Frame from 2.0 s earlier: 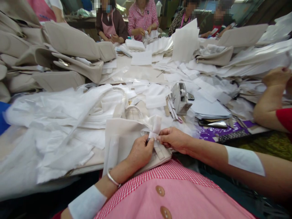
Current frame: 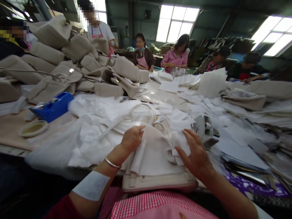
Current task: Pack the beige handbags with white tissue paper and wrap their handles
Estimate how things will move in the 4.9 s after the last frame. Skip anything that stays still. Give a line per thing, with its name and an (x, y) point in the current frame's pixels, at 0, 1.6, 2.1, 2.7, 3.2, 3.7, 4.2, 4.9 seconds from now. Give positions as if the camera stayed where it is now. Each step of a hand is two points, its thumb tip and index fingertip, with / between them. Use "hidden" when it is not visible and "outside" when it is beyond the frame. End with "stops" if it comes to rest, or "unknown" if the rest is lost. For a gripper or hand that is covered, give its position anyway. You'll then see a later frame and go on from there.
beige handbag: (159, 159) (159, 162) (159, 160) (165, 155) (162, 153) (165, 163) (171, 173) (166, 171)
long white wrapping strip: (122, 116) hidden (94, 9) (71, 75) (75, 65) (117, 69) (142, 79) (142, 85)
right hand: (176, 146)/(180, 132) (152, 138)/(149, 132) (148, 124)/(148, 124) (148, 124)/(149, 127) (142, 118)/(142, 103) (152, 101)/(150, 95) (144, 116)/(139, 126) (155, 152)/(157, 166)

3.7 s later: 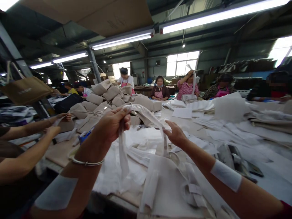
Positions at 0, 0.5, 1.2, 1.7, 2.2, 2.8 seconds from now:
beige handbag: (176, 190) (179, 198) (175, 196) (176, 198) (179, 200) (178, 203)
long white wrapping strip: (137, 109) (154, 116) (155, 122) (157, 143) (157, 142) (168, 149)
left hand: (132, 109)/(131, 113) (159, 118)/(160, 113) (153, 101)/(156, 103) (163, 163)/(163, 166) (163, 169)/(166, 173) (170, 174)/(169, 178)
right hand: (163, 130)/(162, 125) (154, 143)/(152, 152) (166, 179)/(170, 195) (167, 176)/(167, 180) (167, 166)/(168, 174) (171, 177)/(169, 176)

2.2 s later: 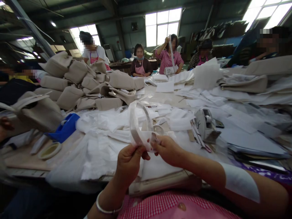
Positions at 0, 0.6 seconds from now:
long white wrapping strip: (135, 122) (149, 126)
left hand: (145, 147)/(148, 150) (153, 149)/(153, 151)
right hand: (149, 142)/(151, 149) (154, 149)/(153, 149)

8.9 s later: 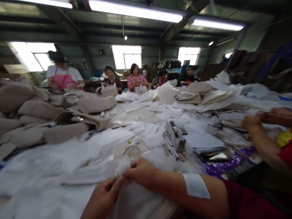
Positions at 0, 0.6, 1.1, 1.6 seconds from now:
beige handbag: (139, 192) (140, 207) (143, 204) hidden
long white wrapping strip: (123, 167) (123, 172) (127, 172) hidden
right hand: (124, 177)/(130, 179) (127, 171)/(131, 173) (128, 169)/(133, 172) unknown

